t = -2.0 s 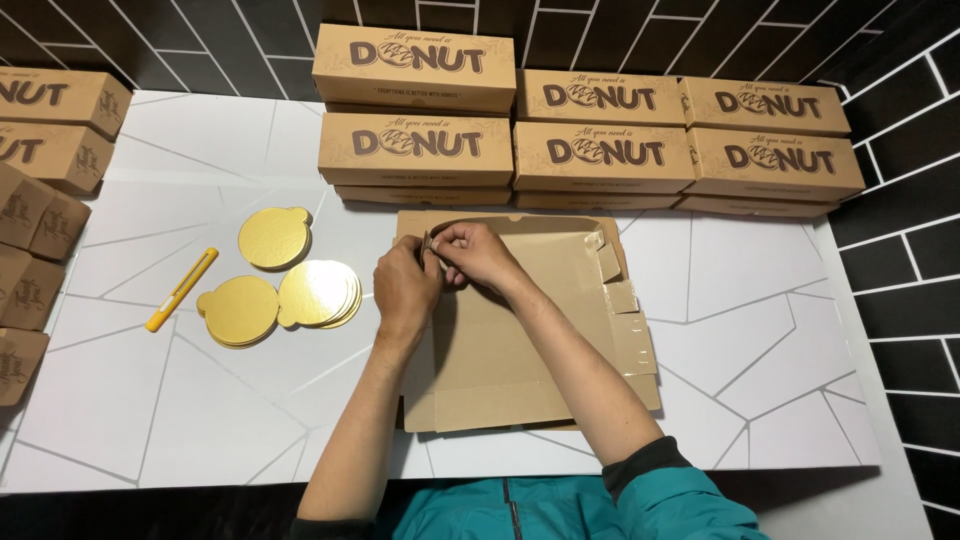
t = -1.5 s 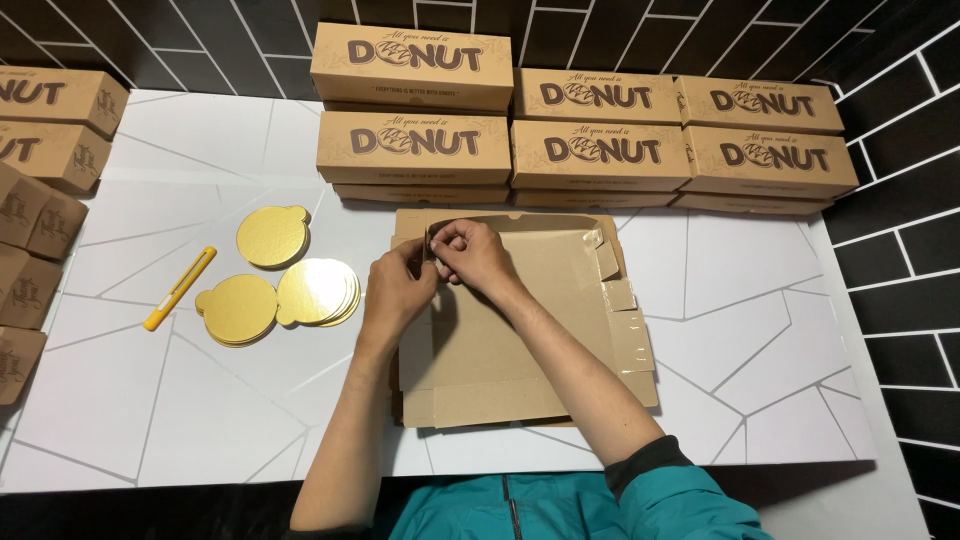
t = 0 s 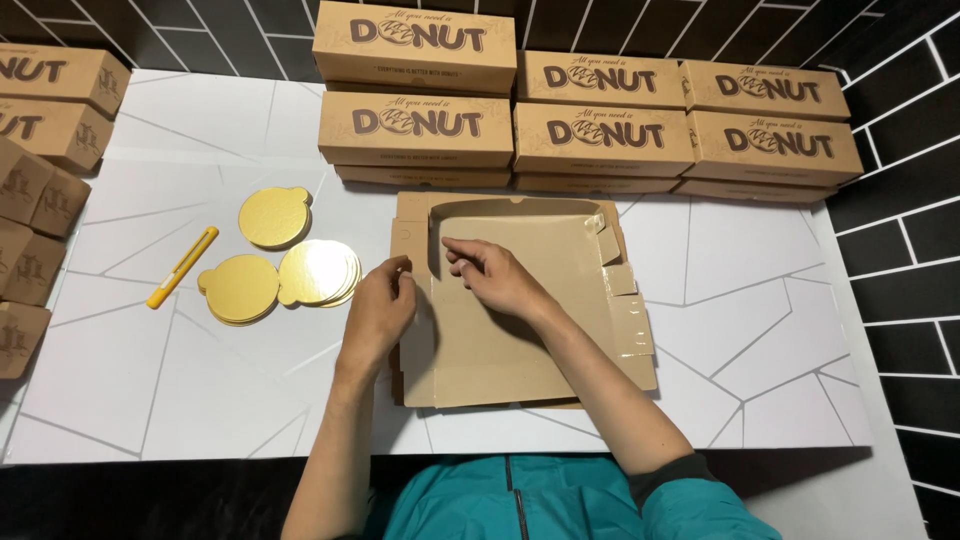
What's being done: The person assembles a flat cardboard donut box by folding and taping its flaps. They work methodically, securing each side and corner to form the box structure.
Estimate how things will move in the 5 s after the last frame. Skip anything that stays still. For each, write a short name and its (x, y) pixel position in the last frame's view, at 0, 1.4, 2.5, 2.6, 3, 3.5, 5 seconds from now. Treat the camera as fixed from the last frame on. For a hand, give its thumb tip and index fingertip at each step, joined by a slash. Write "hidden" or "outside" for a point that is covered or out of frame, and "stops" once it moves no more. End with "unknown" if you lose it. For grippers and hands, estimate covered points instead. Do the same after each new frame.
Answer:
brown cardboard donut box blank: (522, 303) (520, 304) (523, 300) (522, 300) (521, 304) (512, 310) (511, 326)
left hand: (401, 274)/(401, 259) (562, 360)/(572, 317) (615, 271)/(607, 279) (620, 275)/(606, 278) (622, 294)/(615, 293) (619, 303)/(616, 303) (623, 323)/(601, 342)
right hand: (465, 264)/(447, 241) (632, 307)/(632, 282) (633, 312)/(628, 284) (632, 308)/(628, 281) (633, 306)/(628, 307) (626, 307)/(619, 294) (621, 312)/(621, 316)

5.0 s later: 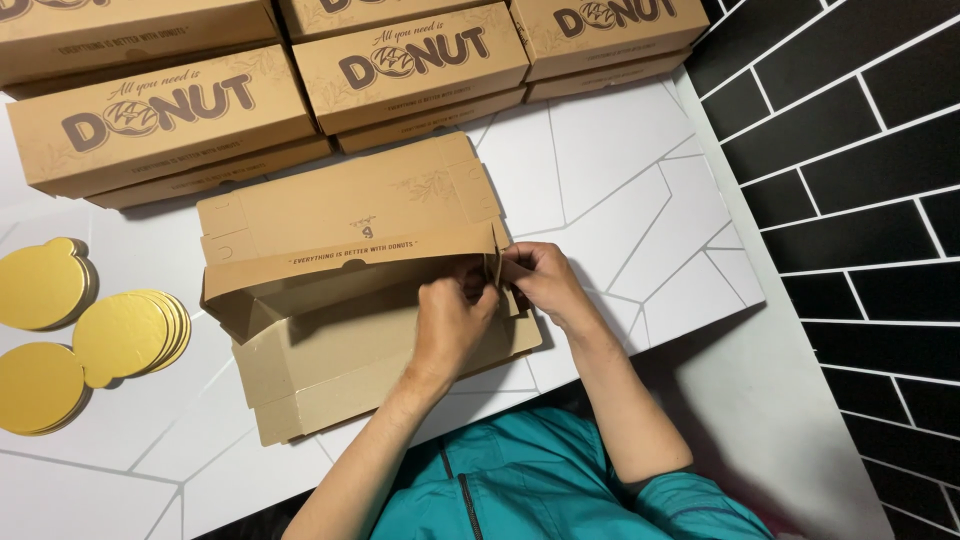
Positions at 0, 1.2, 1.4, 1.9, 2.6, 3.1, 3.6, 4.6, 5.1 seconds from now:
brown cardboard donut box blank: (375, 322) (374, 319) (373, 318) (368, 321) (366, 320) (367, 293) (369, 291) (365, 300) (367, 305)
left hand: (495, 279)/(479, 306) (491, 284)/(482, 265) (494, 280)/(488, 264) (485, 279)/(491, 278) (494, 283)/(473, 299) (476, 277)/(483, 272) (487, 218)/(463, 245) (480, 272)/(475, 272) (483, 278)/(476, 275)
right hand: (491, 266)/(493, 270) (489, 269)/(493, 268) (488, 268)/(493, 269) (491, 272)/(487, 266) (488, 287)/(485, 278) (486, 273)/(490, 274) (491, 267)/(494, 272) (474, 274)/(484, 270) (484, 285)/(490, 272)

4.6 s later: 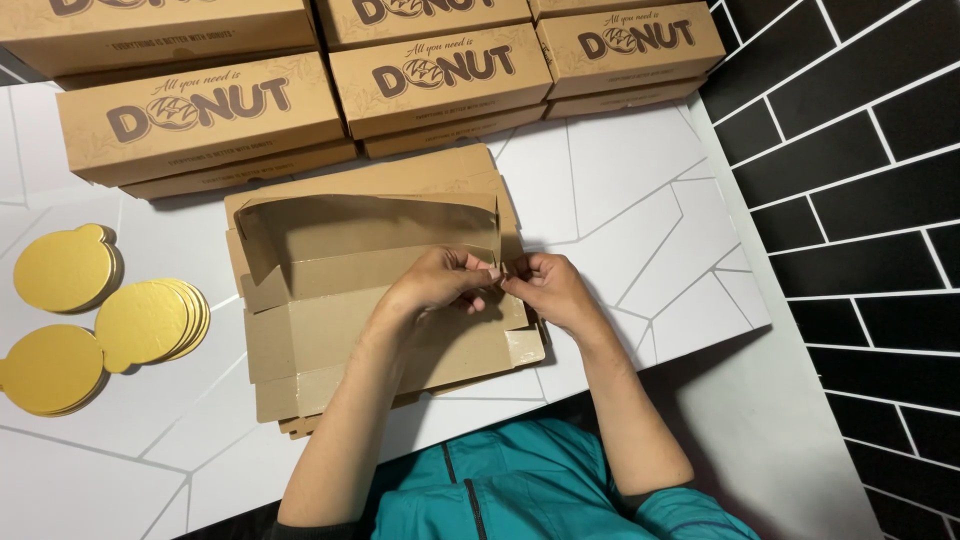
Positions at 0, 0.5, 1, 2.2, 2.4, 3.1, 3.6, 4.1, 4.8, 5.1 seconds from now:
left hand: (498, 279)/(492, 279) (500, 284)/(493, 282) (499, 283)/(492, 280) (518, 301)/(498, 280) (517, 301)/(501, 277) (497, 290)/(501, 289) (495, 283)/(485, 279) (499, 285)/(496, 283) (531, 363)/(505, 325) (438, 335)/(424, 327)
right hand: (492, 280)/(501, 277) (500, 292)/(506, 280) (504, 292)/(506, 279) (504, 284)/(507, 289) (510, 285)/(516, 289) (510, 287)/(513, 285) (511, 285)/(503, 283) (508, 287)/(502, 277) (501, 314)/(504, 289) (503, 307)/(513, 298)

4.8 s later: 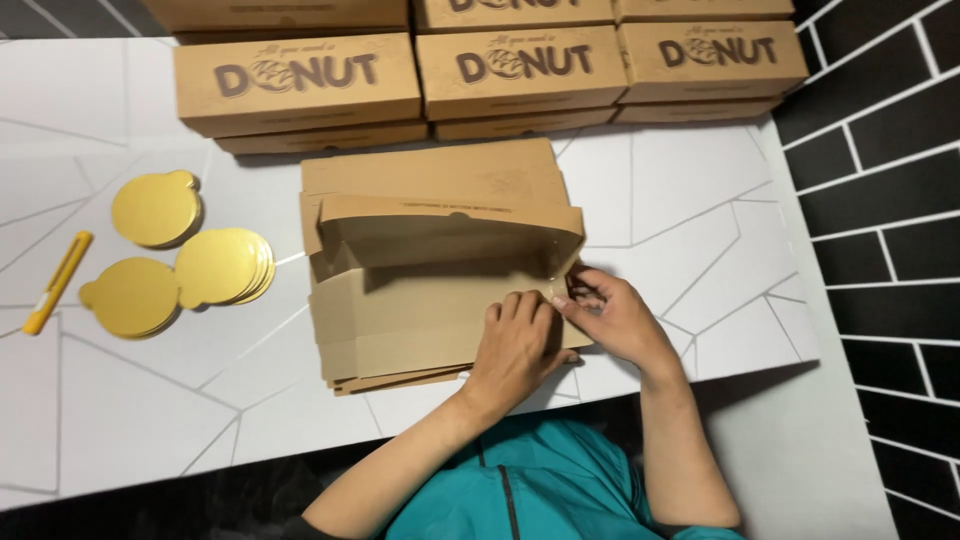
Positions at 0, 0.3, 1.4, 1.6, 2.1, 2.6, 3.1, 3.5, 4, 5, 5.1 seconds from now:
brown cardboard donut box blank: (447, 288) (447, 284) (445, 275) (445, 271) (446, 264) (442, 267) (445, 275) (446, 272) (450, 279) stops
left hand: (570, 357)/(549, 316) (487, 315)/(475, 306) (340, 293)/(340, 283) (334, 292)/(311, 277) (332, 297)/(297, 284) (323, 278)/(314, 279) (339, 283)/(328, 267) (334, 290)/(329, 276) (322, 288)/(337, 297) stops
right hand: (550, 304)/(553, 282) (551, 298)/(561, 291) (331, 237)/(349, 264) (331, 269)/(341, 267) (302, 254)/(342, 261) (347, 280)/(353, 281) (335, 295)/(357, 305) (320, 275)/(340, 278) (322, 306)/(349, 295) (359, 300)/(384, 307) (356, 302)/(377, 307)

